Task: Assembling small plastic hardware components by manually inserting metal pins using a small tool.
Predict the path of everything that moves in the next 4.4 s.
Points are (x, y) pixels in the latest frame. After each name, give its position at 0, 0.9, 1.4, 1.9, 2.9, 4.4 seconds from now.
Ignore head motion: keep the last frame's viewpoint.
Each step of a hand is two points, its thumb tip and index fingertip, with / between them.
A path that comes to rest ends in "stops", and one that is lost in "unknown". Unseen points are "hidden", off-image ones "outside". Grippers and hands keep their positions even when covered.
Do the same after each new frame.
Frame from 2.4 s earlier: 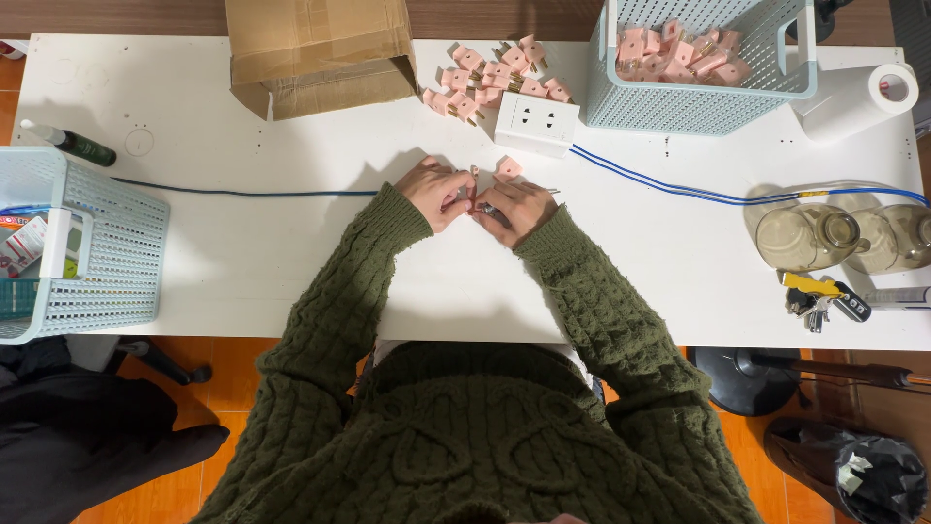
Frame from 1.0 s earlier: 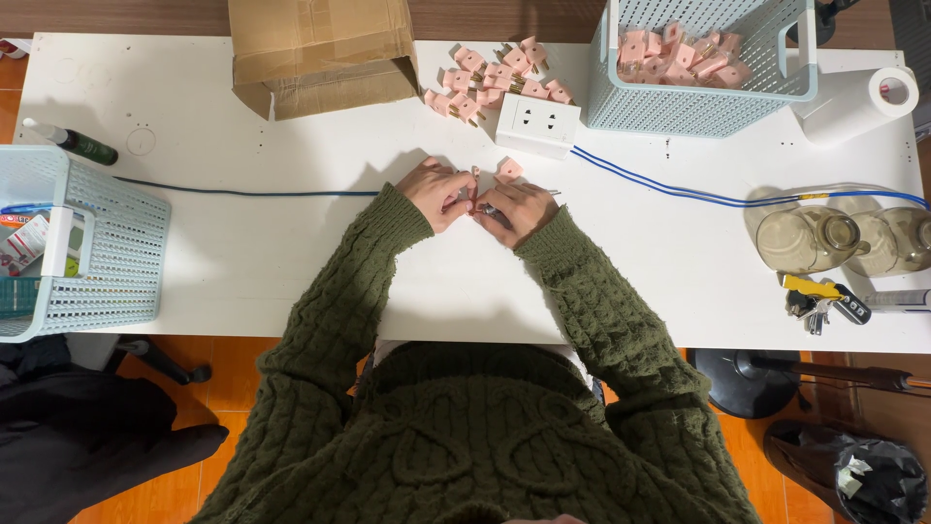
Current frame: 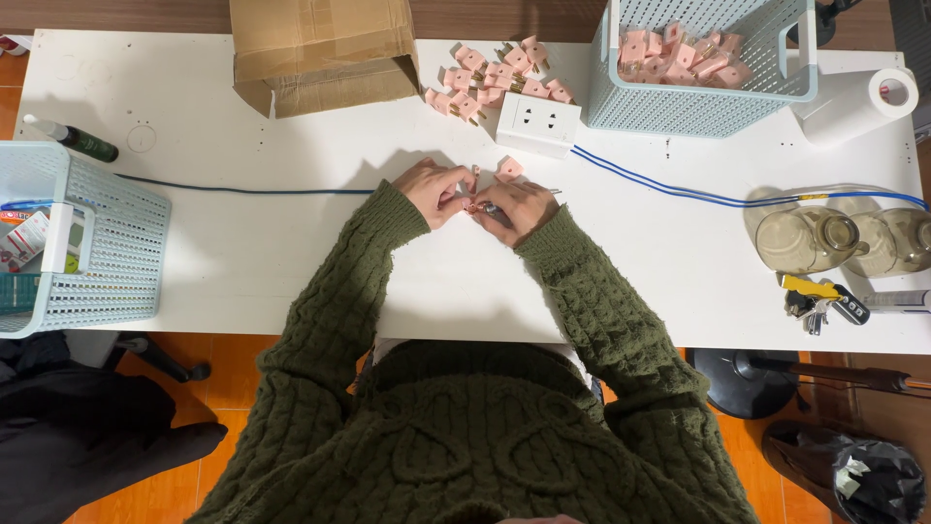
clear-handled tester screwdriver: (518, 199) (564, 166) (593, 145) (607, 168) (542, 159) (546, 160)
open pink plug base: (474, 205) (479, 205) (480, 205) (480, 206) (493, 209) (488, 205)
left hand: (465, 203)/(470, 192) (471, 205)/(472, 194) (471, 203)/(474, 186) (471, 203)/(473, 184) (486, 207)/(487, 193) (477, 206)/(470, 201)
right hand: (473, 214)/(477, 204) (502, 184)/(497, 166) (575, 144)/(585, 131) (619, 151)/(634, 158) (554, 166)/(555, 159) (491, 198)/(501, 195)

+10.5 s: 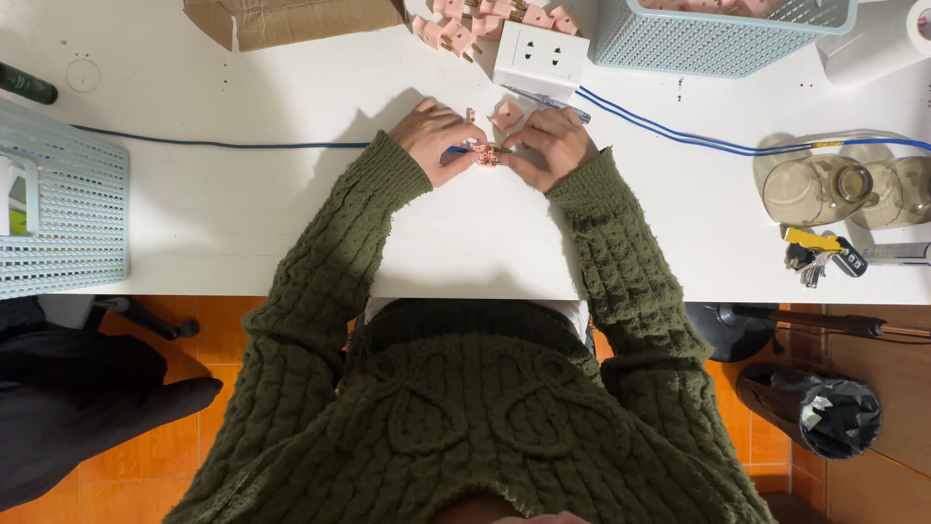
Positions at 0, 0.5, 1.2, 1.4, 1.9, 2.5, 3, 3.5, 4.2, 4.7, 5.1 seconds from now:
brass plug pin: (500, 163) (500, 163) (500, 163) (500, 163) (496, 163) (513, 145) hidden hidden hidden hidden hidden
left hand: (478, 159)/(480, 146) (486, 168)/(492, 150) (486, 164)/(491, 154) (487, 166)/(488, 153) (486, 165)/(488, 151) (485, 165)/(486, 148) (471, 138)/(489, 130) (471, 139)/(488, 134) (468, 130)/(483, 128) (452, 130)/(467, 129) (391, 95)/(399, 99)
right hand: (498, 160)/(506, 147) (498, 156)/(504, 149) (505, 151)/(510, 148) (515, 139)/(517, 140) (498, 168)/(502, 162) (508, 149)/(518, 143) (488, 155)/(491, 143) (488, 153)/(496, 145) (477, 160)/(485, 152) (483, 154)/(489, 150) (495, 144)/(499, 133)

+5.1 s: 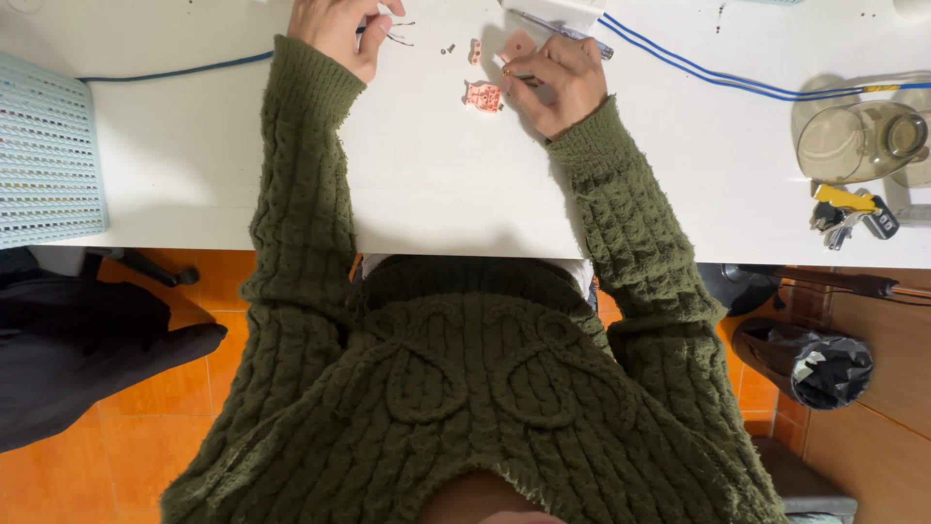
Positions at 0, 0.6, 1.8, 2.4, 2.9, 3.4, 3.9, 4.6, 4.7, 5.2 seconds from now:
left hand: (383, 18)/(393, 23) (506, 67)/(506, 67) (509, 64)/(503, 58) (506, 61)/(493, 60) (486, 60)/(477, 61) (485, 77)/(474, 74) stops
right hand: (503, 80)/(509, 68) (507, 71)/(503, 72) (514, 66)/(512, 52) (514, 64)/(508, 49) (498, 76)/(501, 71) (488, 91)/(491, 85) (485, 93)/(491, 84) (482, 89)/(498, 91) (481, 88)/(495, 90) (487, 88)/(489, 82)

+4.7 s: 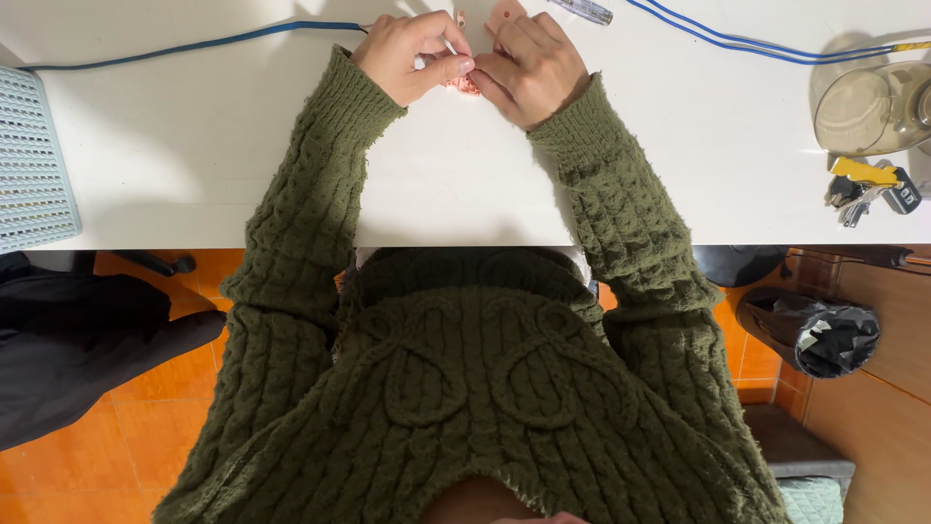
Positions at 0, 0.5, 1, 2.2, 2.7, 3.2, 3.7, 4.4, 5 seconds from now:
open pink plug base: (465, 83) (466, 78) (471, 67) (469, 68) (469, 68) (469, 68) (472, 67) (472, 64) (467, 57)
brass plug pin: hidden hidden hidden (509, 56) (505, 53) (490, 56) (482, 73) (477, 74) (483, 58)
left hand: (471, 61)/(457, 56) (471, 60)/(461, 56) (468, 62)/(462, 53) (470, 34)/(468, 24) (471, 46)/(477, 38) (483, 64)/(482, 55) (474, 74)/(474, 70) (471, 79)/(464, 71) (469, 77)/(455, 76)
right hand: (466, 65)/(482, 66) (473, 66)/(476, 58) (483, 83)/(483, 80) (516, 52)/(522, 53) (509, 53)/(514, 52) (501, 56)/(494, 49) (484, 72)/(481, 67) (479, 78)/(479, 75) (506, 59)/(510, 59)

